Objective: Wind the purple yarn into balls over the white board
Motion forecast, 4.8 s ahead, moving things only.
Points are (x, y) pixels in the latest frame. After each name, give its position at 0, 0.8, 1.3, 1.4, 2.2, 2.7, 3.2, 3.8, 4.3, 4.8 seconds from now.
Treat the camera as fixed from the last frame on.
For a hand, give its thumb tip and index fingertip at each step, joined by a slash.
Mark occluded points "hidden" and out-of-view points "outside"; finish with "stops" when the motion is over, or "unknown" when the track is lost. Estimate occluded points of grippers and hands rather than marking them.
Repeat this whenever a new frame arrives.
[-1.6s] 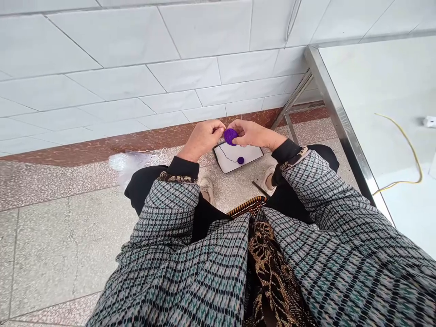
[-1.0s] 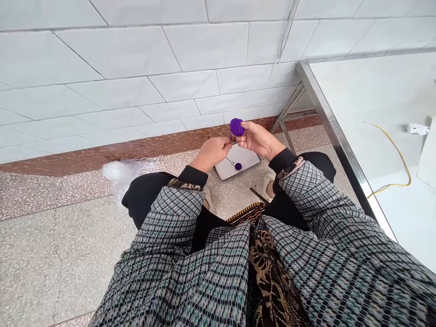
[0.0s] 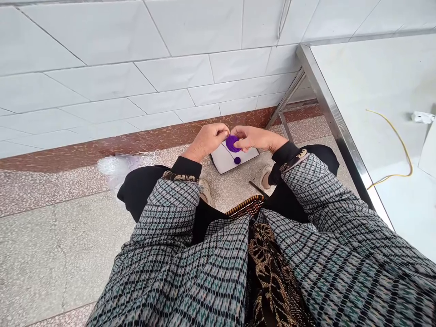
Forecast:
large purple yarn ball: (233, 144) (231, 136) (237, 132) (233, 140) (233, 143) (235, 123) (231, 139) (235, 135) (233, 121) (230, 140)
small purple yarn ball: (237, 161) (237, 161) (237, 161) (237, 161) (242, 159) (240, 155) (228, 154) (228, 160) (227, 167) (228, 165)
left hand: (226, 133)/(226, 139) (223, 130)/(224, 135) (228, 137)/(230, 142) (223, 132)/(225, 137) (225, 136)/(227, 140) (236, 146)/(235, 151) (223, 130)/(225, 133) (227, 138)/(228, 142) (231, 140)/(233, 144) (220, 131)/(222, 134)
right hand: (234, 150)/(232, 139) (232, 143)/(228, 132) (234, 140)/(235, 127) (233, 147)/(230, 138) (234, 151)/(231, 142) (231, 129)/(236, 119) (232, 149)/(227, 137) (236, 143)/(234, 132) (225, 127)/(233, 117) (231, 149)/(227, 136)

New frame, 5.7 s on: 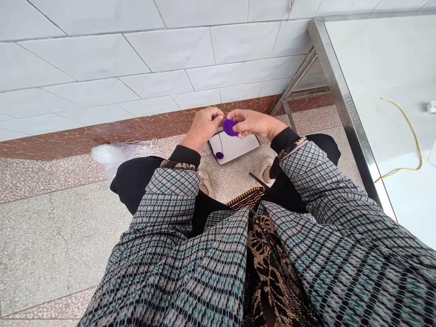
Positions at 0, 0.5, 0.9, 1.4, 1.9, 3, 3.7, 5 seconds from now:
large purple yarn ball: (230, 127) (235, 117) (229, 125) (235, 126) (233, 109) (231, 123) (232, 140) (233, 124)
left hand: (221, 119)/(222, 123) (234, 137)/(235, 141) (220, 119)/(222, 122) (226, 126)/(229, 129) (233, 132)/(233, 136) (226, 136)/(227, 140) (228, 140)/(227, 145) (228, 125)/(224, 131)
right hand: (229, 136)/(228, 122) (232, 123)/(236, 110) (226, 131)/(229, 118) (233, 132)/(233, 119) (228, 113)/(233, 103) (230, 128)/(231, 119) (229, 145)/(231, 135) (231, 130)/(231, 121)

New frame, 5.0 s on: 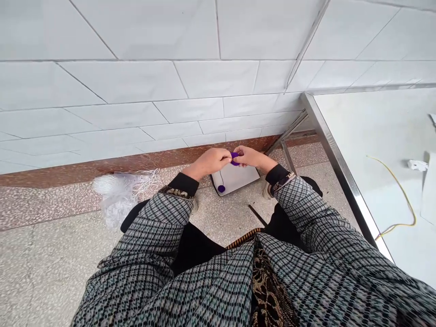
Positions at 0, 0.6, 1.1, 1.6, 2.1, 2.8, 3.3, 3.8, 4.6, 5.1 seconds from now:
large purple yarn ball: (235, 158) (234, 153) (228, 162) (236, 153) (233, 150) (231, 164) (238, 151) (237, 145) (235, 148) (236, 155)
small purple yarn ball: (221, 188) (221, 188) (221, 188) (221, 188) (221, 188) (221, 188) (227, 187) (233, 186) stops
left hand: (230, 160)/(227, 165) (230, 164)/(230, 169) (223, 153)/(224, 157) (230, 164)/(230, 168) (229, 156)/(230, 159) (224, 154)/(226, 157) (233, 168)/(233, 174) (229, 159)/(229, 164) (226, 155)/(226, 159) (228, 166)/(229, 170)
right hand: (233, 162)/(233, 155) (232, 156)/(235, 149) (228, 167)/(226, 157) (235, 158)/(236, 147) (228, 156)/(231, 146) (232, 170)/(227, 160) (235, 157)/(237, 147) (229, 149)/(236, 140) (230, 149)/(233, 144) (234, 161)/(236, 151)

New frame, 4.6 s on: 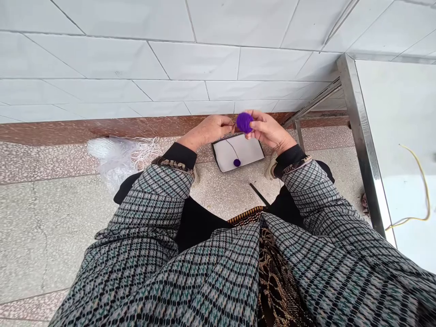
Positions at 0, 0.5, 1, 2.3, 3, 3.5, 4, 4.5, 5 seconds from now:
large purple yarn ball: (245, 123) (243, 132) (243, 123) (244, 123) (241, 126) (241, 135) (248, 117) (238, 141) (244, 123)
small purple yarn ball: (236, 163) (236, 163) (236, 163) (236, 163) (236, 163) (236, 163) (244, 159) (249, 153) (245, 151)
left hand: (232, 130)/(232, 134) (234, 142)/(235, 147) (235, 131)/(233, 136) (239, 144)/(238, 149) (236, 129)/(236, 133) (233, 132)/(235, 136) (240, 145)/(240, 151) (229, 126)/(231, 130) (240, 150)/(239, 154)
right hand: (239, 123)/(241, 118) (240, 138)/(243, 127) (236, 124)/(241, 116) (238, 126)/(245, 119) (237, 130)/(240, 119) (241, 143)/(239, 131) (239, 120)/(249, 113) (240, 148)/(235, 135) (238, 127)/(246, 118)

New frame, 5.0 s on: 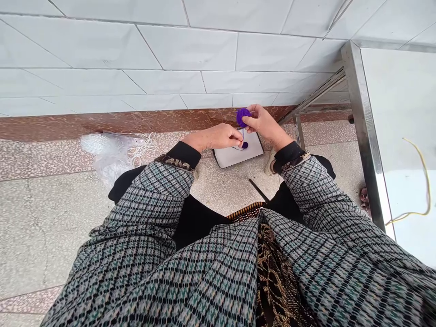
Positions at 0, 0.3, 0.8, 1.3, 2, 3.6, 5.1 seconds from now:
large purple yarn ball: (243, 117) (239, 137) (242, 116) (238, 131) (242, 124) (244, 113) (237, 132)
left hand: (239, 145)/(238, 149) (230, 128)/(233, 132) (238, 139)/(238, 143) (230, 120)/(230, 125) (237, 137)/(236, 141) unknown
right hand: (237, 121)/(245, 112) (239, 145)/(236, 133) (233, 116)/(239, 110) (232, 138)/(234, 127) (237, 129)/(237, 117) (235, 113)/(242, 109) (234, 137)/(234, 126)

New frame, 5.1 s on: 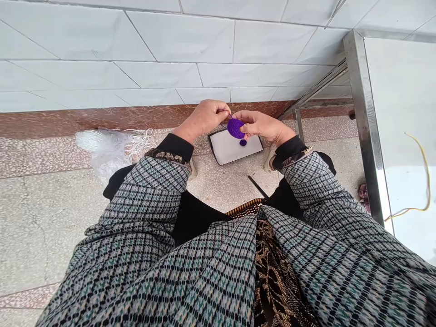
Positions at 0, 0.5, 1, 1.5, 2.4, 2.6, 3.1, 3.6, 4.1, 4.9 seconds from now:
large purple yarn ball: (236, 128) (242, 121) (244, 112) (239, 129) (240, 129) (239, 129) (241, 129) (236, 106) (230, 141) (235, 137)
small purple yarn ball: (243, 143) (243, 143) (243, 143) (243, 143) (242, 152) (238, 154) (245, 146) (235, 140) (235, 146) (235, 156)
left hand: (228, 116)/(230, 121) (236, 135)/(236, 139) (236, 128)/(236, 132) (229, 118)/(231, 123) (231, 124)/(233, 128) (229, 117)/(230, 122) (233, 128)/(234, 132) (227, 123)/(229, 128) (222, 134)/(223, 140) (228, 141)/(228, 146)
right hand: (232, 133)/(232, 121) (237, 127)/(240, 118) (237, 116)/(240, 109) (232, 133)/(234, 126) (236, 134)/(238, 124) (233, 128)/(233, 121) (233, 131)/(237, 120) (225, 105)/(235, 102) (226, 145)/(228, 136) (228, 139)/(235, 129)

